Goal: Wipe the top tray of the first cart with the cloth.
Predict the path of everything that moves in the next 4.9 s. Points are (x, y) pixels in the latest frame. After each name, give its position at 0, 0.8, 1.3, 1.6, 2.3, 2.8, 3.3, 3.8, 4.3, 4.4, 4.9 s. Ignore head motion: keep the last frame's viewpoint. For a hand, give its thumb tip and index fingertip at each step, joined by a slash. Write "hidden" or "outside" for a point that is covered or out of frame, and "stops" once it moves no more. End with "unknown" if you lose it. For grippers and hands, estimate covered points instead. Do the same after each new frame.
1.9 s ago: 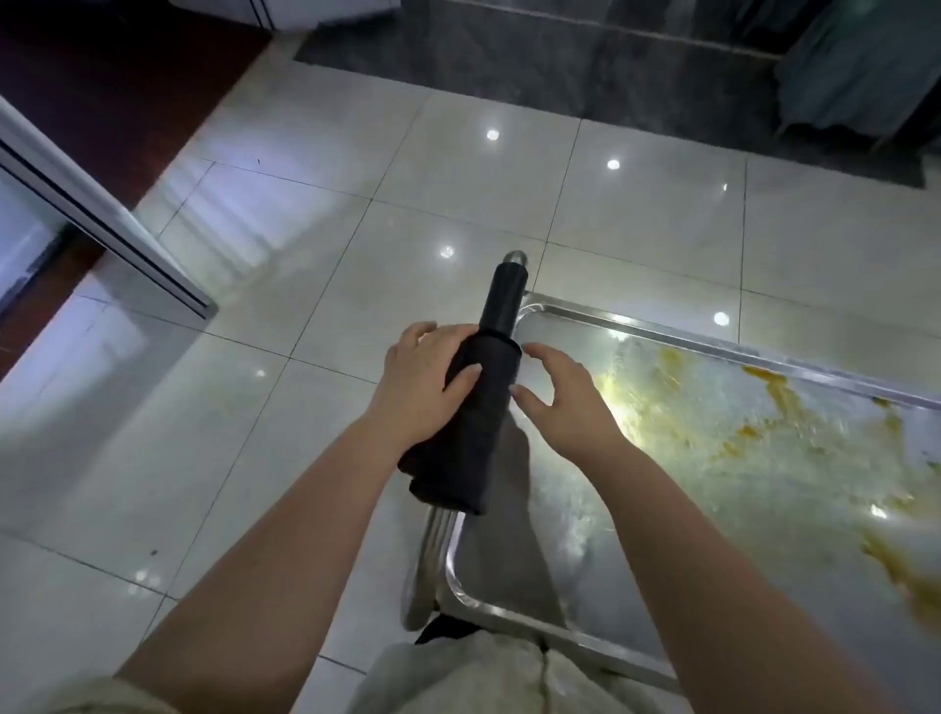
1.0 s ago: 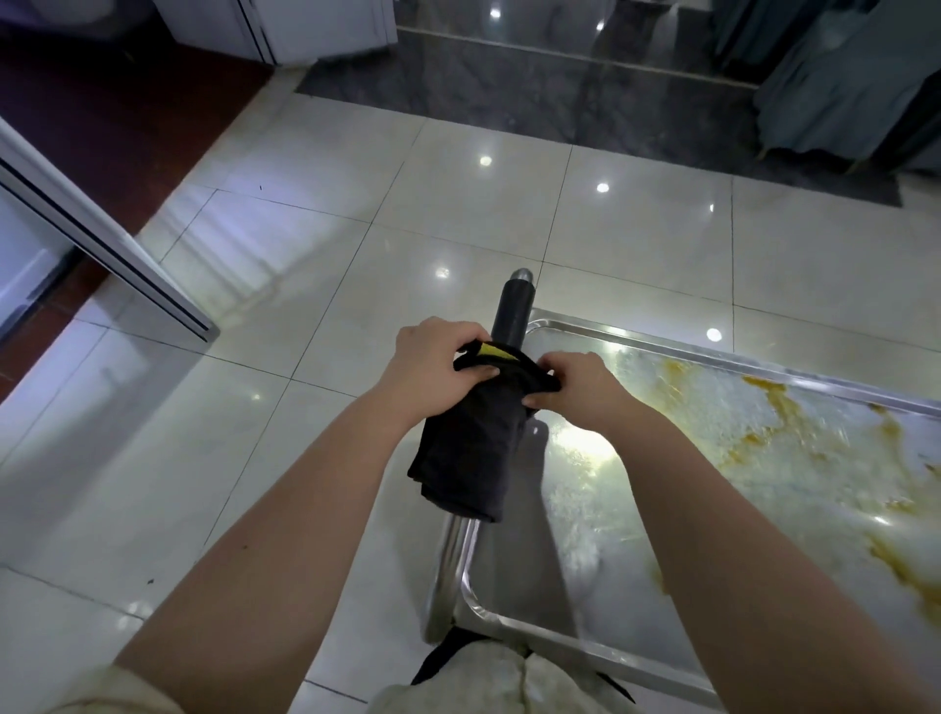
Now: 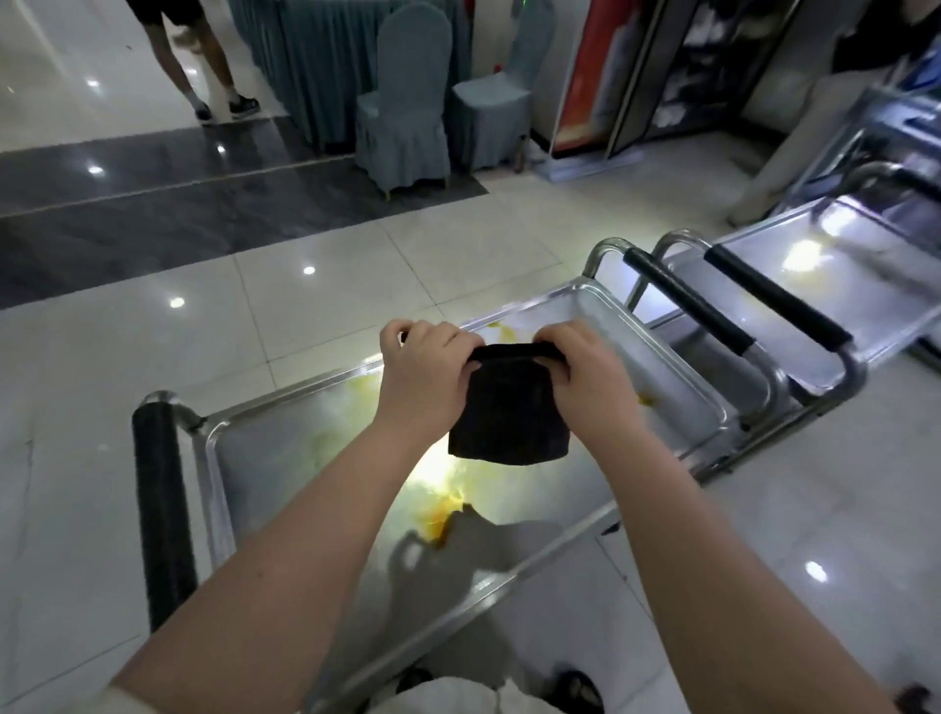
dark gray cleaning cloth: (509, 402) (784, 457) (734, 406) (679, 410) (666, 409) (620, 402) (660, 371) (590, 419) (651, 374) (622, 386) (634, 368)
left hand: (465, 359)/(473, 350) (737, 438)/(745, 426) (699, 396)/(699, 391) (642, 387)/(636, 383) (590, 444)/(552, 429) (580, 446)/(547, 426) (565, 441)/(532, 424) (554, 448)/(530, 421) (559, 445)/(530, 422) (557, 446)/(530, 423) (565, 439)/(529, 424)
right hand: (550, 356)/(535, 344) (817, 430)/(796, 424) (734, 363)/(722, 363) (679, 369)/(655, 356) (656, 428)/(637, 396) (605, 420)/(586, 389) (642, 380)/(631, 355) (576, 443)/(555, 409) (626, 389)/(619, 358) (598, 403)/(589, 369) (615, 385)/(604, 353)

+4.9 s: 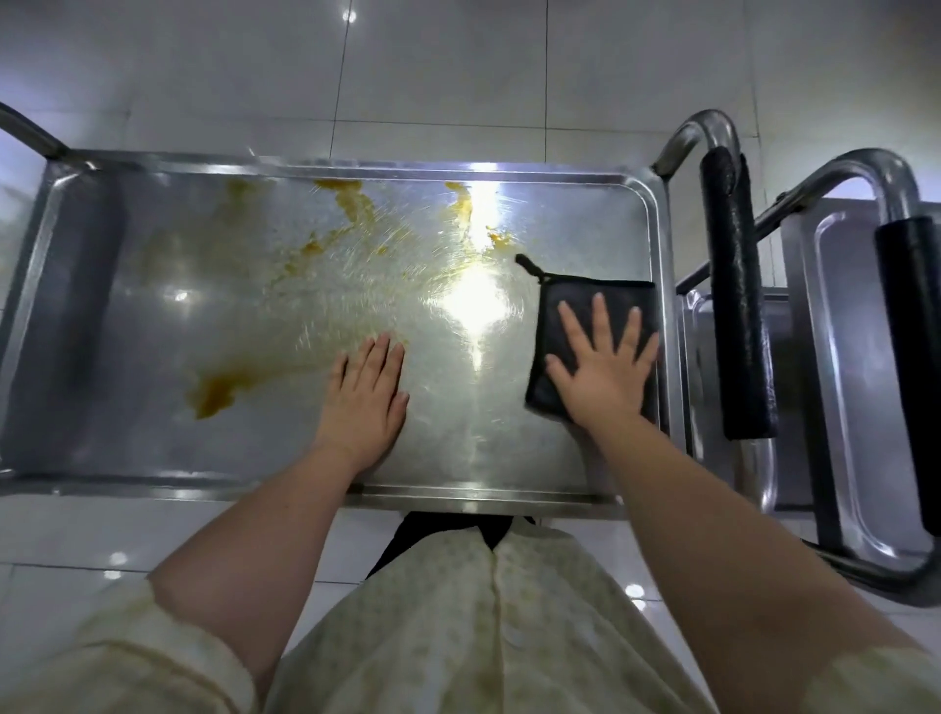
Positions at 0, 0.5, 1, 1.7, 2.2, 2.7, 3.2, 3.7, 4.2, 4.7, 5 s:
dark gray cleaning cloth: (593, 350) (608, 311) (462, 277) (417, 234) (618, 241) (432, 269) (448, 321) (448, 374) (500, 214) (499, 430) (536, 274)
left hand: (403, 389)/(392, 345) (377, 289)/(373, 253) (373, 289)/(371, 246) (362, 295)/(353, 246) (370, 285)/(360, 243) (347, 286)/(342, 244) (350, 288)/(344, 249) stops
right hand: (548, 357)/(566, 306) (565, 302)/(594, 267) (424, 280)/(436, 238) (370, 240)/(376, 205) (580, 231)/(609, 201) (391, 280)/(396, 241) (408, 330)/(411, 286) (405, 392)/(413, 344) (460, 215)/(476, 179) (454, 438)/(472, 393) (497, 269)/(517, 229)

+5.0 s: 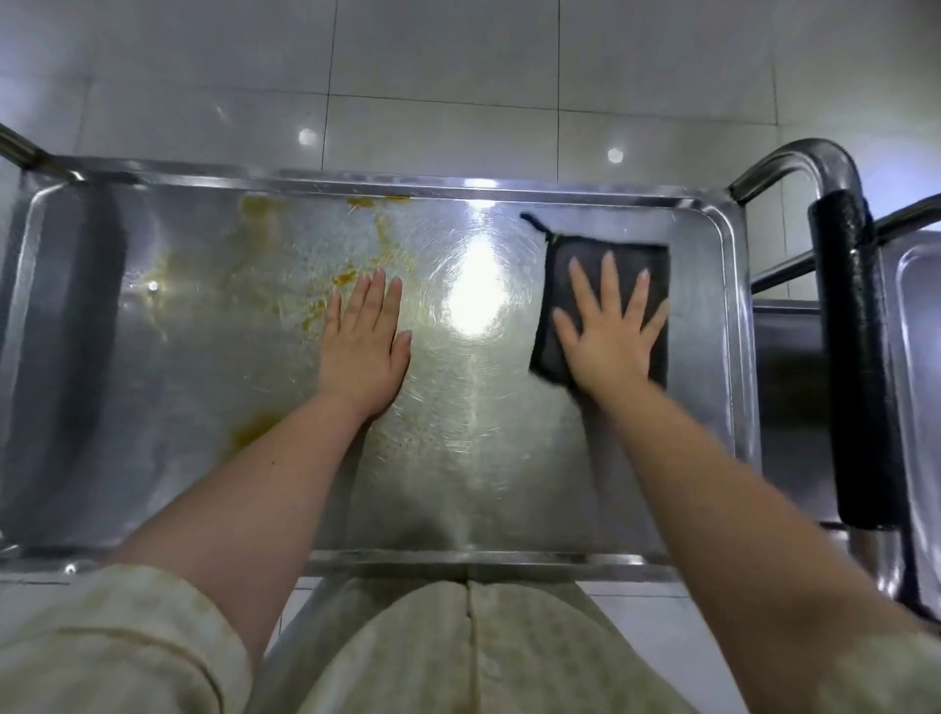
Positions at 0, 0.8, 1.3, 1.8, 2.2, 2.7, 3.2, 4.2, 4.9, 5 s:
dark gray cleaning cloth: (604, 314) (646, 418) (680, 422) (683, 493) (659, 478) (299, 438) (522, 395) (523, 344) (519, 265) (557, 271)
left hand: (402, 330)/(389, 281) (455, 326)/(446, 277) (454, 328)/(446, 281) (403, 332)/(397, 285) (278, 333)/(279, 290) (224, 324)/(225, 276) (224, 324)/(224, 277) (231, 292)/(220, 244) stops
right hand: (561, 307)/(582, 261) (600, 417)/(617, 366) (633, 425)/(653, 376) (637, 488)/(652, 438) (617, 459)/(651, 419) (240, 448)/(259, 391) (481, 370)/(525, 339) (482, 326)/(520, 291) (475, 254)/(509, 217) (515, 254)/(555, 228)

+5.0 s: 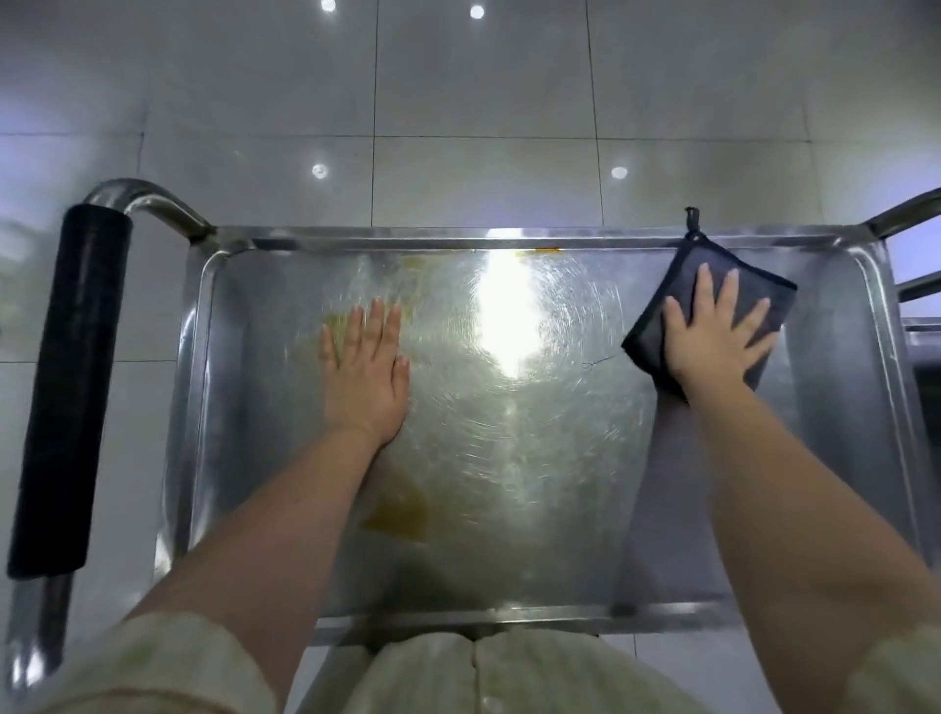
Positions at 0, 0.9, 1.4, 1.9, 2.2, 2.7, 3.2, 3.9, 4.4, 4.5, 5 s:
dark gray cleaning cloth: (712, 317) (647, 298) (482, 290) (510, 503) (507, 332) (521, 438) (538, 308) (616, 379) (649, 467) (652, 522) (464, 458)
left hand: (399, 351)/(388, 305) (399, 347)/(383, 301) (396, 349)/(381, 301) (390, 348)/(380, 300) (392, 346)/(381, 298) (395, 346)/(382, 296) (410, 348)/(384, 296) (412, 347)/(387, 294) (413, 347)/(390, 295) (413, 348)/(390, 295) (389, 338)/(377, 289)
right hand: (668, 302)/(702, 273) (607, 291)/(627, 256) (435, 294)/(427, 257) (465, 535)/(446, 489) (458, 332)/(462, 289) (466, 451)/(472, 399) (488, 305)/(500, 262) (568, 373)/(587, 326) (600, 463)/(620, 411) (602, 520)/(619, 467) (410, 464)/(421, 407)

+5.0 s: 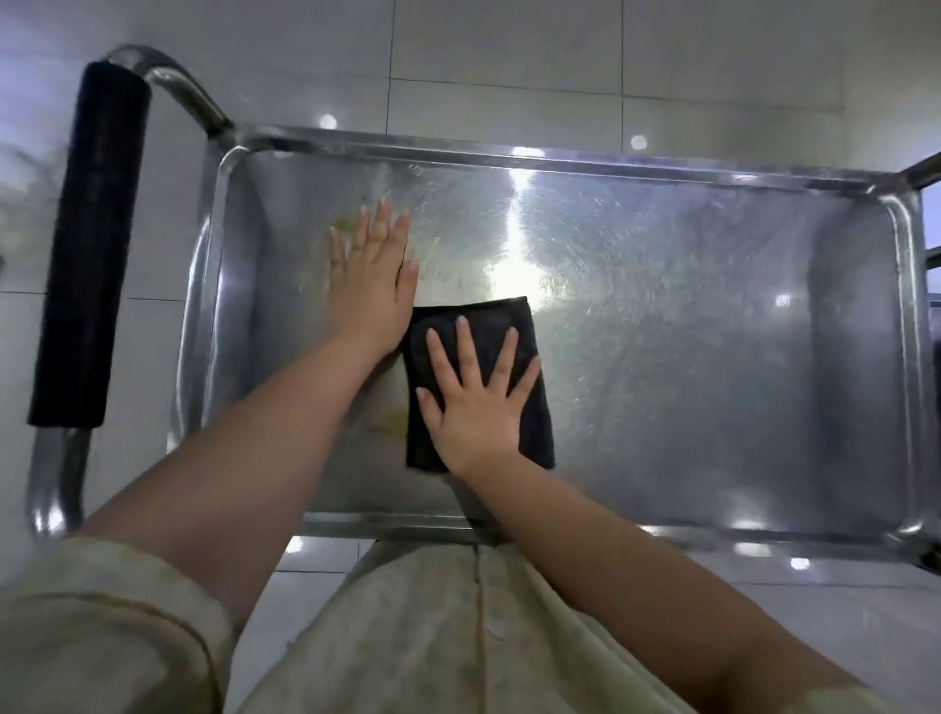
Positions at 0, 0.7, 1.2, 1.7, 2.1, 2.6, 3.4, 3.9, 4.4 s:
dark gray cleaning cloth: (476, 386) (322, 363) (490, 379) (256, 430) (493, 437) (436, 433) (441, 400) (272, 283) (416, 242)
left hand: (407, 260)/(397, 209) (391, 355)/(360, 300) (556, 389)/(556, 337) (325, 415)/(306, 362) (560, 445)/(549, 386) (501, 440)/(491, 382) (499, 404)/(504, 354) (337, 270)/(319, 223) (478, 244)/(473, 195)
right hand: (422, 387)/(435, 333) (571, 367)/(574, 323) (565, 366)/(582, 321) (557, 371)/(570, 324) (568, 380)/(563, 329) (572, 412)/(586, 363) (543, 353)/(556, 308) (526, 346)/(546, 302) (528, 341)/(547, 294)

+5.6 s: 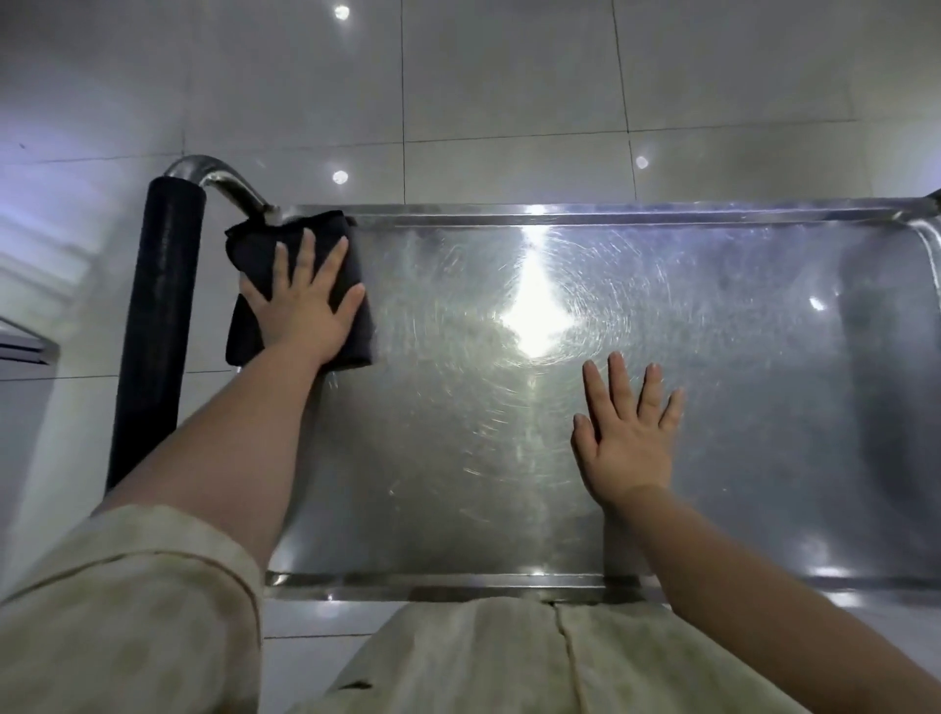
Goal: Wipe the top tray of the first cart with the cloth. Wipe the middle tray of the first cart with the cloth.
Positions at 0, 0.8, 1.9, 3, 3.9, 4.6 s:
dark gray cleaning cloth: (298, 291) (426, 472) (311, 522) (625, 522) outside outside
left hand: (354, 284)/(334, 242) (492, 471)/(474, 414) (368, 500)/(332, 453) (662, 601)/(665, 557) outside outside
right hand: (584, 412)/(597, 366) (584, 415)/(596, 367) (631, 501)/(643, 452) (692, 534)/(662, 496) outside outside

